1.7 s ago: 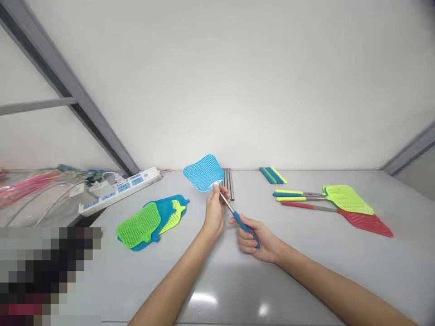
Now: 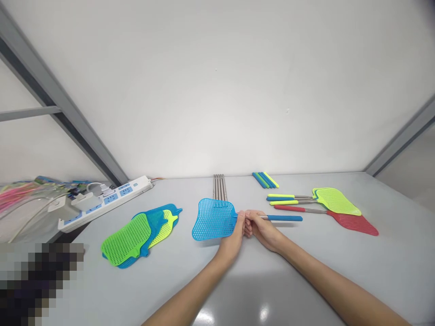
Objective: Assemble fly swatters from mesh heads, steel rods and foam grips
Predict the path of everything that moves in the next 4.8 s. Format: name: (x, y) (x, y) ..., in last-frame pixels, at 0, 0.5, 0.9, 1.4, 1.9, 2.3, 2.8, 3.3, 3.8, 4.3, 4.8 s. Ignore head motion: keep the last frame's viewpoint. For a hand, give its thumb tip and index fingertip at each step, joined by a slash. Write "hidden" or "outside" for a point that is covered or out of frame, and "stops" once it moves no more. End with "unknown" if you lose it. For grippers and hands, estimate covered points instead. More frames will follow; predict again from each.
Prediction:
left hand: (245, 212)/(246, 226) (242, 213)/(249, 226) (243, 211)/(247, 226) (242, 210)/(245, 227) (241, 209)/(242, 227) (239, 209)/(239, 227) (237, 209)/(239, 228) (233, 208)/(239, 228) (242, 210)/(249, 230) (240, 208)/(240, 228) (238, 203)/(234, 221)

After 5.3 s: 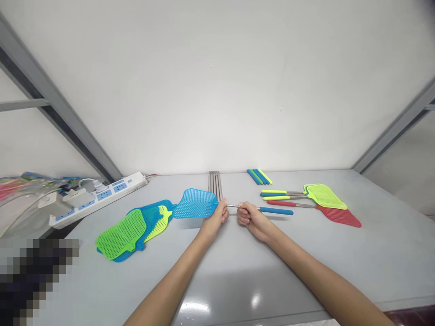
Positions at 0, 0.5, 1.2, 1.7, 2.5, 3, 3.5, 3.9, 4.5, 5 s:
blue fly swatter with telescopic steel rod and blue grip: (230, 206) (229, 205) (229, 208) (228, 209) (234, 209) (235, 215) (237, 214) (237, 213) (237, 212) (235, 210)
left hand: (228, 199)/(221, 216) (223, 196)/(218, 213) (225, 203)/(226, 221) (222, 203)/(222, 220) (228, 203)/(227, 221) (238, 207)/(232, 229) (238, 206)/(233, 225) (239, 206)/(232, 226) (237, 205)/(227, 222) (233, 202)/(223, 221)
right hand: (240, 205)/(247, 213) (239, 203)/(247, 212) (243, 201)/(247, 218) (239, 200)/(241, 222) (243, 202)/(249, 222) (240, 208)/(244, 230) (242, 209)/(250, 227) (242, 207)/(251, 223) (245, 205)/(256, 220) (248, 202)/(260, 217)

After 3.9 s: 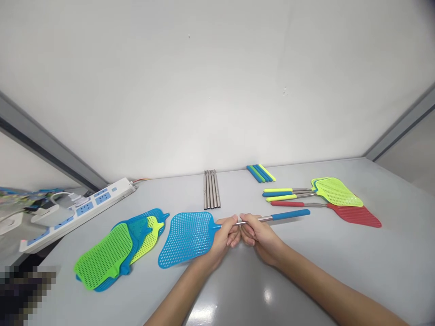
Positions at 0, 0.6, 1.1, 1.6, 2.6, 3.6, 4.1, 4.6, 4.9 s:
blue fly swatter with telescopic steel rod and blue grip: (237, 224) (236, 223) (234, 220) (233, 217) (231, 215) (213, 235) stops
left hand: (239, 215)/(231, 240) (236, 214)/(224, 236) (231, 211)/(220, 235) (226, 212)/(215, 232) (226, 206)/(217, 229) (240, 219)/(251, 244) (235, 215)/(253, 242) (231, 212)/(255, 239) (234, 212)/(254, 244)
right hand: (242, 216)/(254, 236) (245, 213)/(259, 232) (248, 210)/(264, 227) (252, 206)/(268, 223) (255, 201)/(268, 219) (241, 216)/(244, 247) (242, 218)/(248, 249) (243, 218)/(257, 239) (244, 219)/(261, 236)

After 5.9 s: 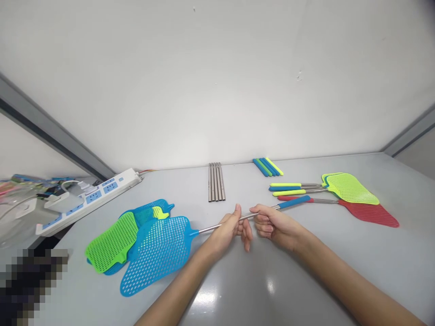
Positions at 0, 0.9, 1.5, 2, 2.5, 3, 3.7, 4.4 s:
blue fly swatter with telescopic steel rod and blue grip: (217, 226) (217, 220) (218, 222) (223, 219) (226, 216) (226, 214) (228, 207) (225, 208)
left hand: (239, 204)/(251, 240) (241, 206)/(249, 235) (243, 208)/(250, 233) (231, 200)/(242, 229) (230, 201)/(237, 229) (228, 199)/(233, 227) (224, 197)/(221, 220) (225, 200)/(217, 223)
right hand: (252, 209)/(267, 218) (250, 209)/(255, 230) (250, 211)/(258, 227) (252, 207)/(263, 219) (254, 205)/(265, 219) (257, 203)/(268, 215) (262, 199)/(273, 208) (260, 195)/(269, 218)

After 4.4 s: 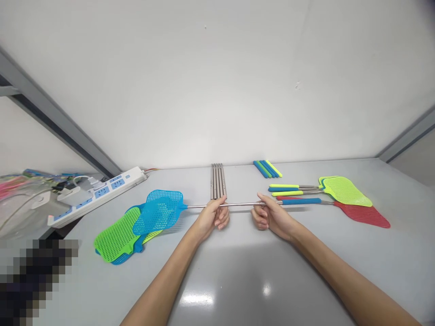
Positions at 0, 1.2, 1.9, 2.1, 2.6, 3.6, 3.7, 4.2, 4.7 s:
blue fly swatter with telescopic steel rod and blue grip: (227, 205) (229, 203) (206, 221) (206, 221) (205, 219) (207, 221) (207, 220) (208, 219) (209, 217)
left hand: (227, 197)/(219, 218) (226, 196)/(216, 212) (244, 207)/(239, 229) (244, 207)/(238, 228) (242, 206)/(240, 232) (246, 207)/(239, 228) stops
right hand: (260, 193)/(268, 215) (258, 198)/(270, 208) (244, 211)/(255, 224) stops

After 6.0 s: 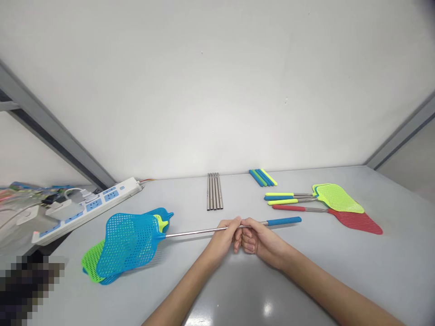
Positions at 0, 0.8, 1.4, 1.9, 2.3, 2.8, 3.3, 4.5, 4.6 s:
blue fly swatter with telescopic steel rod and blue grip: (203, 232) (203, 228) (201, 228) (200, 227) (201, 224) (202, 225) (205, 227) (208, 221) (208, 221)
left hand: (241, 217)/(239, 240) (242, 216)/(241, 239) (242, 215)/(241, 239) (242, 215)/(243, 238) (243, 213)/(242, 235) (242, 214)/(244, 235) (242, 215)/(241, 237) (241, 218)/(231, 232) (240, 218)/(230, 232)

